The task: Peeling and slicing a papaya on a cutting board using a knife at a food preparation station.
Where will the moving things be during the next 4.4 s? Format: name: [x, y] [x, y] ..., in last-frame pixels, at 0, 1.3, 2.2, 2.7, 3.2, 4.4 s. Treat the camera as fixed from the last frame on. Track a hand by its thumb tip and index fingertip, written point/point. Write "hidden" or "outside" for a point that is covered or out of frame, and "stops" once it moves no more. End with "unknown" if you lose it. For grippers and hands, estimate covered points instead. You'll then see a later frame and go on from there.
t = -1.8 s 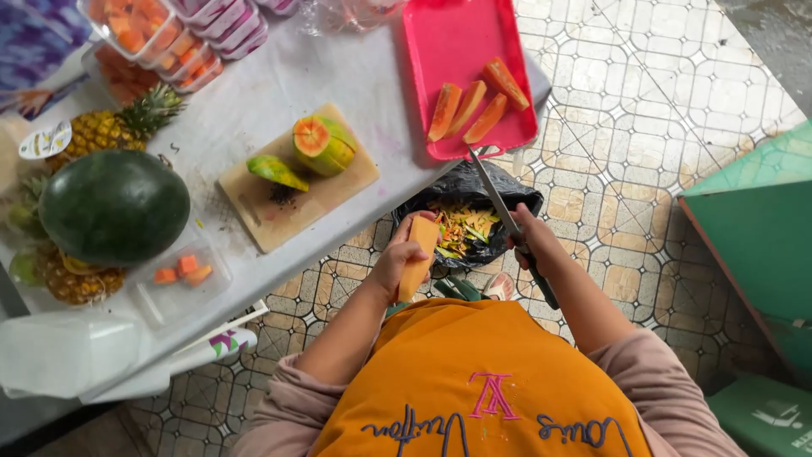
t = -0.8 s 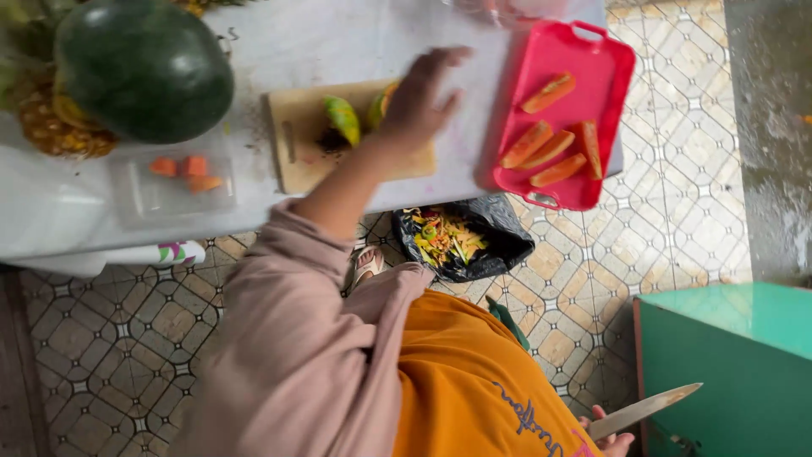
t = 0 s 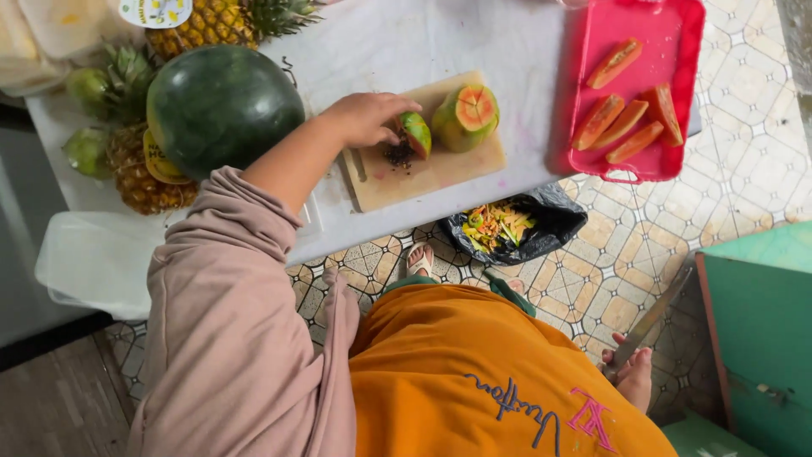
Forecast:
large kitchen knife with black handle: [641, 333] [676, 377] [700, 364] [675, 355] [637, 316] [651, 313]
long papaya wedge: [412, 133] [399, 132] [418, 162] [443, 182] [546, 244] [560, 244]
left hand: [391, 137]/[420, 108] [423, 122]/[373, 130] [425, 156]/[387, 159] [427, 178]/[429, 181] [544, 214]/[553, 228] [575, 219]/[582, 219]
right hand: [651, 348]/[613, 337] [678, 389]/[649, 378] [711, 378]/[678, 367] [690, 356]/[660, 345] [642, 332]/[635, 303] [659, 327]/[649, 304]

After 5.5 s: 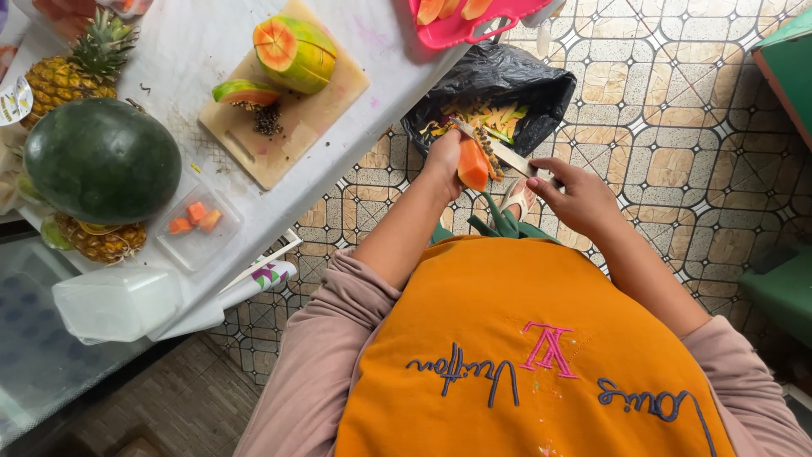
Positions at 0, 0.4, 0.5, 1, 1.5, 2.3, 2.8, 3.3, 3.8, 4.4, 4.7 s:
large kitchen knife with black handle: [530, 170] [563, 162] [571, 162] [609, 154] [531, 151] [566, 140] [491, 209] [487, 190] [497, 188] [497, 188] [493, 182]
long papaya wedge: [473, 160] [474, 156] [471, 158] [468, 164] [493, 175] [505, 127] [479, 146] [486, 140] [493, 139] [490, 142] [487, 142]
left hand: [467, 131]/[471, 140] [464, 128]/[470, 138] [461, 129]/[469, 138] [463, 133]/[479, 140] [500, 148]/[517, 149] [451, 107]/[475, 115] [460, 110]/[461, 118] [476, 97]/[477, 98] [481, 84]/[500, 86] [467, 96]/[487, 96] [461, 99]/[483, 95]
right hand: [530, 176]/[533, 161] [544, 162]/[552, 145] [551, 161]/[560, 141] [586, 157]/[590, 140] [548, 167]/[541, 143] [573, 156]/[561, 142] [488, 227]/[501, 171] [494, 212]/[502, 169] [504, 214]/[513, 165] [504, 210]/[508, 170] [504, 205]/[506, 159]

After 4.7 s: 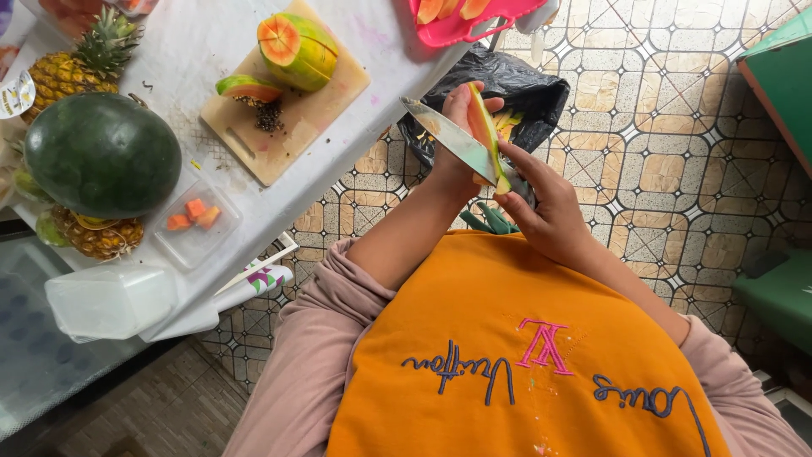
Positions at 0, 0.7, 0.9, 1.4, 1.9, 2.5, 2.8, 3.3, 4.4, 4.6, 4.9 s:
large kitchen knife with black handle: [490, 169] [498, 140] [508, 145] [523, 168] [482, 173] [485, 151] [493, 144] [468, 180] [477, 158] [483, 158] [484, 150]
long papaya wedge: [483, 133] [493, 162] [461, 153] [454, 159] [462, 151] [483, 169] [486, 179] [471, 140] [469, 141] [471, 145] [474, 153]
left hand: [459, 91]/[480, 87] [478, 111]/[493, 110] [448, 110]/[462, 114] [443, 116]/[454, 116] [447, 106]/[458, 103] [467, 114]/[486, 111] [478, 125]/[493, 123] [462, 105]/[459, 110] [454, 97]/[464, 92] [449, 101]/[468, 95] [456, 104]/[477, 103]
right hand: [501, 192]/[502, 146] [509, 163]/[501, 138] [511, 145]/[499, 144] [503, 147]/[511, 131] [486, 181]/[479, 150] [488, 162]/[486, 127] [499, 156]/[492, 119] [480, 196]/[471, 154] [483, 168]/[484, 132] [484, 168]/[487, 132] [488, 162]/[490, 130]

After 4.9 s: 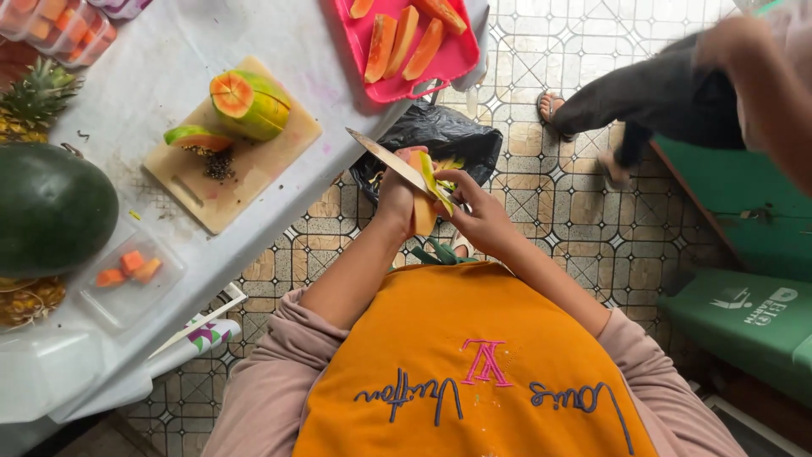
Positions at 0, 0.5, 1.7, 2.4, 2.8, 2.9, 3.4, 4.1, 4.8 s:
large kitchen knife with black handle: [431, 190] [440, 184] [466, 191] [589, 254] [630, 288] [628, 284] [611, 245] [544, 219] [535, 234]
long papaya wedge: [422, 194] [430, 198] [397, 198] [425, 60] [430, 52] [426, 49] [415, 29] [403, 46] [403, 46]
peeled papaya slice: [424, 49] [424, 49] [424, 49] [424, 49] [430, 26] [423, 19] outside outside outside
left hand: [404, 151]/[422, 150] [409, 161]/[429, 158] [379, 161]/[411, 158] [430, 87]/[422, 60] [433, 65]/[425, 40] [425, 61]/[418, 37] [409, 60]/[407, 16] [199, 141]/[194, 142] [212, 146]/[196, 115]
right hand: [435, 202]/[435, 173] [441, 194]/[440, 167] [462, 177]/[461, 187] [595, 250]/[572, 251] [638, 292]/[610, 290] [636, 289]/[608, 288] [618, 252]/[595, 257] [544, 218]/[532, 222] [537, 238]/[525, 240]

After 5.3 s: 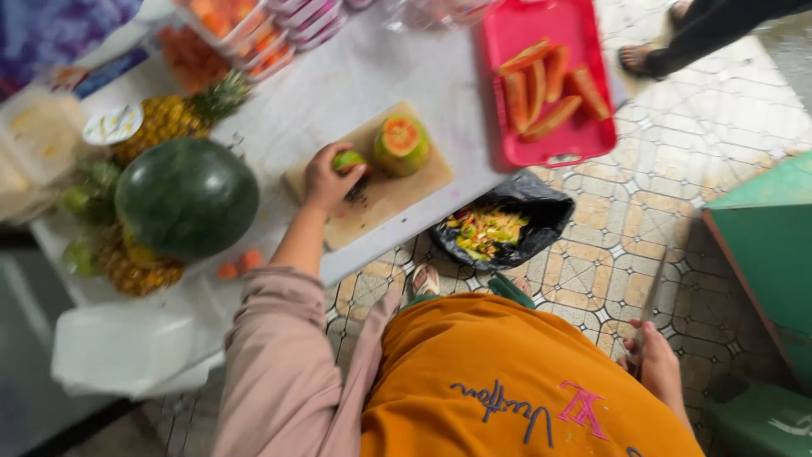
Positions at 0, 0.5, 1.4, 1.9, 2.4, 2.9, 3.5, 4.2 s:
large kitchen knife with black handle: [646, 317] [604, 311] [599, 312] [595, 322] [590, 321] [588, 309] [597, 290] [602, 281]
long papaya wedge: [345, 161] [344, 169] [341, 184] [333, 207] [306, 202] [488, 242] [540, 241] [563, 235]
left hand: [361, 167]/[350, 147] [358, 169]/[347, 156] [351, 199]/[349, 173] [323, 209]/[340, 193] [317, 205]/[315, 196] [477, 209]/[490, 227] [535, 221]/[535, 234] [570, 218]/[555, 231]
right hand: [648, 325]/[628, 325] [608, 321]/[590, 325] [602, 324]/[585, 328] [597, 328]/[581, 332] [590, 329]/[576, 330] [591, 299]/[577, 290] [599, 307]/[596, 269] [608, 292]/[598, 259]

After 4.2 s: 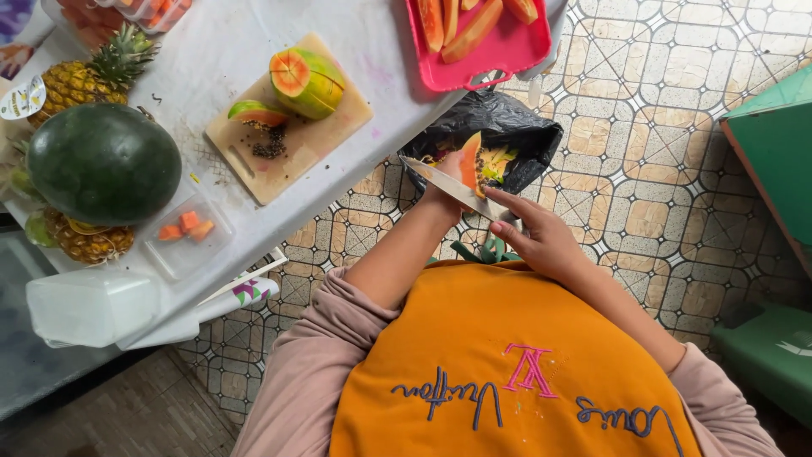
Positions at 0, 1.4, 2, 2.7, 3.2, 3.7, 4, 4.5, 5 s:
large kitchen knife with black handle: [487, 209] [513, 192] [515, 181] [516, 188] [529, 181] [475, 229] [468, 233] stops
long papaya wedge: [471, 163] [461, 203] [454, 201] [468, 203] [478, 170] [475, 180] [470, 185] [461, 188] [469, 196]
left hand: [473, 143]/[472, 159] [454, 178]/[470, 184] [450, 178]/[467, 181] [479, 179]/[486, 174] [444, 151]/[458, 159] [465, 141]/[460, 149] [458, 143]/[452, 148] [441, 143]/[440, 147] [460, 147]/[459, 155]
right hand: [490, 221]/[486, 186] [510, 183]/[521, 169] [512, 173]/[509, 156] [517, 183]/[498, 164] [536, 187]/[520, 174] [478, 250]/[483, 210] [471, 253]/[476, 201] [468, 251]/[470, 203] [473, 248]/[477, 209]

